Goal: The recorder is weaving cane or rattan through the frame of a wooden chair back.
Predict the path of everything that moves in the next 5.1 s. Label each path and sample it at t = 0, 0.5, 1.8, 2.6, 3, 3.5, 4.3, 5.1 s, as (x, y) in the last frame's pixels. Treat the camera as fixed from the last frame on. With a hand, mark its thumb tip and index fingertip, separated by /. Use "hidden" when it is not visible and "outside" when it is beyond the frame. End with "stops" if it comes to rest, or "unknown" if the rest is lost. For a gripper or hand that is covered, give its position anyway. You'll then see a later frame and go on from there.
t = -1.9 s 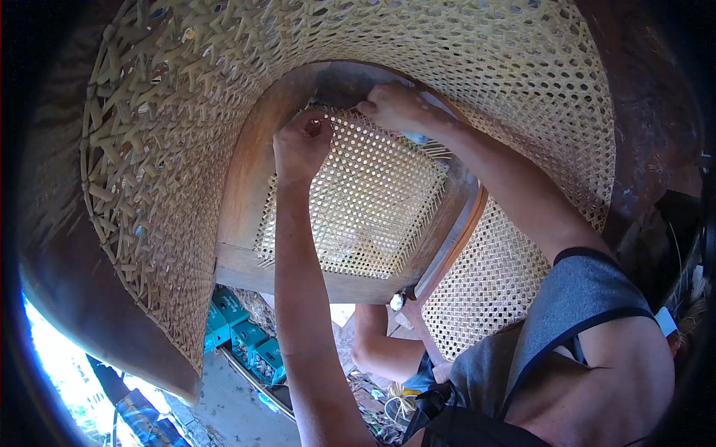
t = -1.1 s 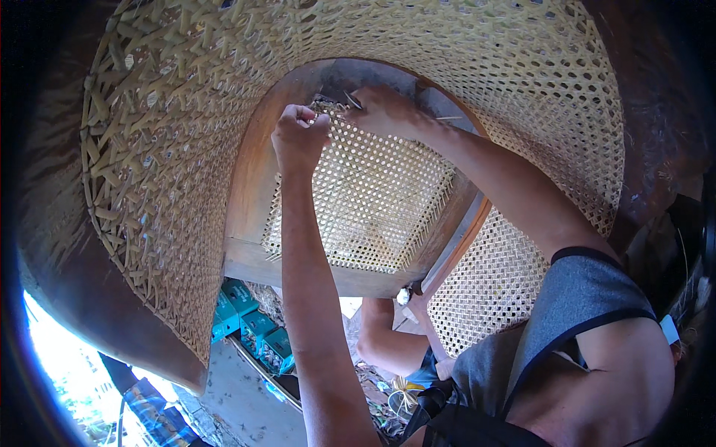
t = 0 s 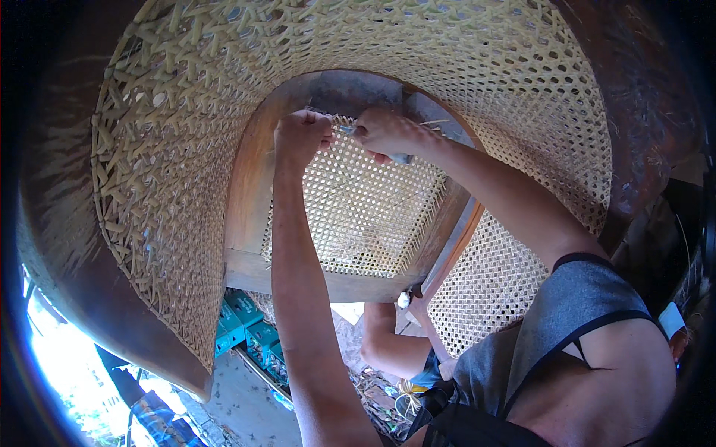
small knife with pale blue handle: (378, 145) (349, 132) (370, 147) (375, 141) (375, 144) (379, 149) (374, 120) (349, 230)
left hand: (328, 117)/(326, 124) (323, 125)/(318, 129) (322, 126)/(321, 125) (323, 122)/(324, 122) (324, 125)/(323, 126) (326, 128)/(325, 126) (327, 124)/(314, 126) (352, 224)/(365, 227)
right hand: (356, 135)/(371, 149) (340, 133)/(351, 139) (349, 133)/(356, 142) (347, 130)/(356, 139) (336, 123)/(359, 139) (338, 121)/(360, 139) (341, 110)/(354, 103) (574, 333)/(572, 311)

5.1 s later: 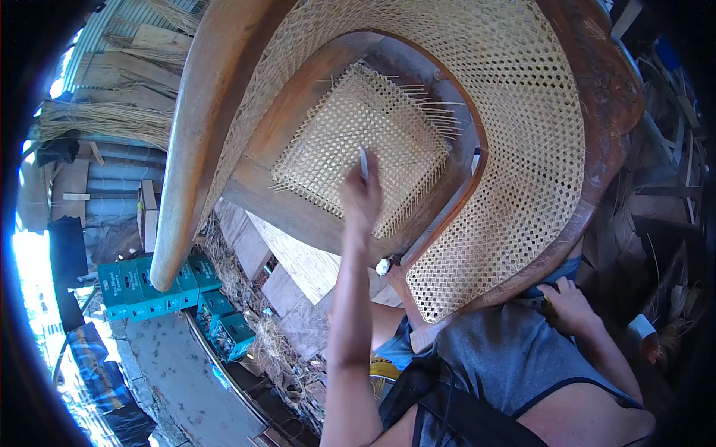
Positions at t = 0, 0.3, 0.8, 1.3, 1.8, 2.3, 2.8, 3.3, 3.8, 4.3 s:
small knife with pale blue handle: (364, 165) (312, 86) (312, 92) (312, 88) (320, 98) (324, 275) (332, 176) (321, 90) (322, 86) (319, 93)
yellow-handled cutters: (548, 304) (578, 302) (405, 150) (349, 121) (367, 127) (548, 296) (550, 303) stops
left hand: (371, 157)/(377, 170) (314, 92)/(308, 75) (320, 93)/(315, 92) (316, 93)/(312, 89) (323, 104)/(317, 101) (330, 270)/(343, 270) (338, 168)/(337, 160) (320, 98)/(319, 75) (327, 90)/(323, 77) (328, 93)/(321, 90)
right hand: (549, 316)/(546, 294) (580, 319)/(565, 294) (386, 144)/(388, 144) (329, 118)/(328, 118) (341, 119)/(347, 118) (549, 311)/(548, 294) (525, 303)/(514, 289) (339, 88)/(325, 71) (334, 92)/(329, 78) (335, 89)/(335, 81)

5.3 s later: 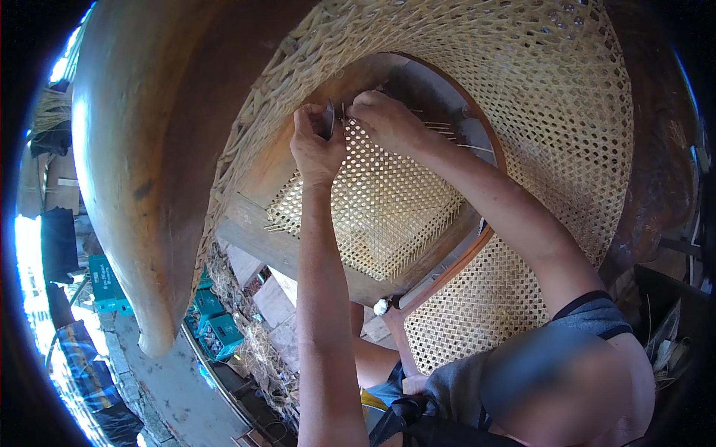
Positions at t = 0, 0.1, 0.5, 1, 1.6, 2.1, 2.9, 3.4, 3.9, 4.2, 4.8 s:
small knife with pale blue handle: (329, 121) (326, 122) (385, 207) (502, 320) (488, 371) outside (405, 434) (420, 290) (362, 233) (351, 216) (381, 311)
tied bundle of cane strips: (356, 403) (356, 403) (356, 403) (356, 403) (351, 417) (352, 411) (345, 416) stops
long single cane strip: hidden hidden hidden hidden hidden (381, 400) (390, 434) (346, 367) (325, 347) (317, 274) (327, 370)
left hand: (335, 119)/(320, 112) (331, 120)/(318, 111) (406, 228)/(396, 215) (339, 401)/(331, 397) (355, 415)/(349, 412) (354, 402)/(348, 399) (368, 435)/(369, 422) (306, 403)/(307, 399) (305, 404)/(307, 403) (319, 399)/(322, 396) (346, 391)/(343, 380)
right hand: (357, 123)/(354, 117) (362, 128)/(354, 120) (387, 212)/(381, 211) (471, 304)/(467, 296) (353, 427)/(351, 417) outside (409, 441)/(427, 431) (411, 316)/(422, 308) (361, 260)/(371, 252) (347, 230)/(347, 222) (394, 300)/(383, 291)

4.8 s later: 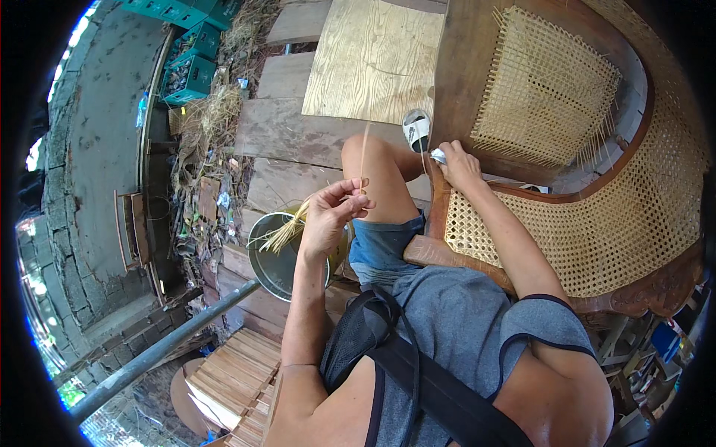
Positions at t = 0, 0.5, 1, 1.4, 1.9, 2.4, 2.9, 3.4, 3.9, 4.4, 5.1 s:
small knife with pale blue handle: (538, 155) (486, 218) hidden hidden hidden hidden (603, 173) (552, 153) (504, 191) (486, 191) hidden
small white wad: (440, 156) (468, 176) (591, 217) (651, 213) (671, 178) (652, 164) (608, 137) (570, 118) (473, 151) (458, 118) hidden
long single cane strip: (364, 156) (456, 145) (563, 217) (577, 240) (486, 149) (460, 192) (431, 222) (489, 137) (433, 64) (408, 132) (627, 132)
left hand: (362, 196)/(364, 183) (424, 187)/(424, 177) (542, 235)/(545, 231) (471, 275)/(476, 271) (192, 217)/(192, 216) (127, 289)/(128, 293) (159, 235)/(165, 227) (417, 149)/(418, 150) (340, 111)/(354, 94) (379, 139)/(381, 120) (270, 177)/(278, 174)
right hand: (442, 164)/(442, 148) (468, 183)/(459, 171) (587, 216)/(580, 209) (655, 207)/(644, 202) (671, 167)/(667, 168) (651, 158)/(659, 162) (604, 135)/(595, 132) (565, 111)/(560, 113) (472, 167)/(458, 155) (443, 152)/(424, 114) unknown

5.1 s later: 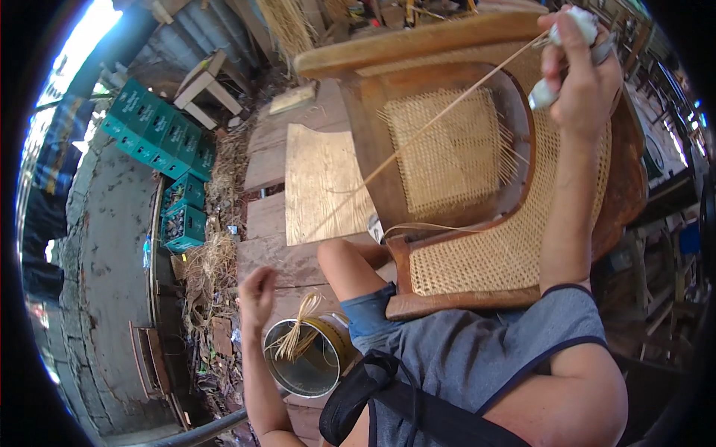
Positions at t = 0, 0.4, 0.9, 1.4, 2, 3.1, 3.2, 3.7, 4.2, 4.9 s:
small knife with pale blue handle: (571, 74) (403, 238) (495, 193) (464, 202) (403, 220) (497, 176) (498, 175) (480, 162) (476, 134) (471, 128)
small white wad: (575, 28) (390, 198) (496, 160) hidden hidden (397, 237) stops
long single cane strip: (414, 136) (400, 169) (378, 210) (360, 211) (332, 212) (463, 186) (463, 186) (450, 153) (463, 91) (459, 94)
left hand: (268, 276)/(274, 274) (336, 237)/(335, 224) (214, 297)/(215, 291) (220, 250)/(223, 245) (215, 191)/(225, 188) (443, 188)/(443, 183) (438, 186)/(438, 181) (432, 141)/(431, 144) (455, 84)/(453, 84) (454, 85)/(455, 84)
right hand: (560, 17)/(557, 13) (379, 199)/(388, 195) (485, 154)/(488, 157) (385, 245)/(386, 240) (391, 231)/(392, 230) (482, 189)/(484, 189) (486, 186)/(488, 186) (480, 170)/(480, 169) (466, 111)/(465, 119) (465, 105)/(465, 116)

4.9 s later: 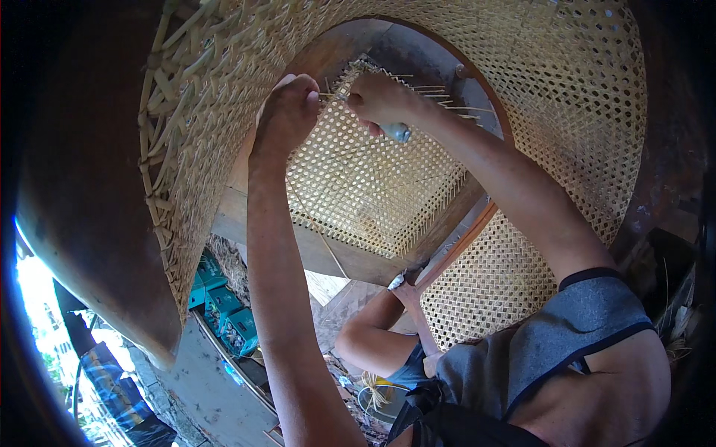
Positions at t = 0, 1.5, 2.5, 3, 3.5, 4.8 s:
small knife with pale blue handle: (383, 123) (381, 121) (456, 131) (397, 120) (393, 116) (395, 90)
long single cane strip: (330, 95) (341, 95) (291, 103) (355, 94) (354, 94) (276, 134)
left hand: (314, 92)/(314, 90) (327, 91)/(326, 93) (367, 88)/(364, 83) (343, 89)/(338, 91) (341, 86)/(334, 87) (348, 89)/(330, 77)
right hand: (351, 99)/(362, 114) (355, 99)/(367, 117) (420, 83)/(438, 106) (369, 96)/(380, 108) (366, 100)/(377, 113) (389, 93)/(400, 88)

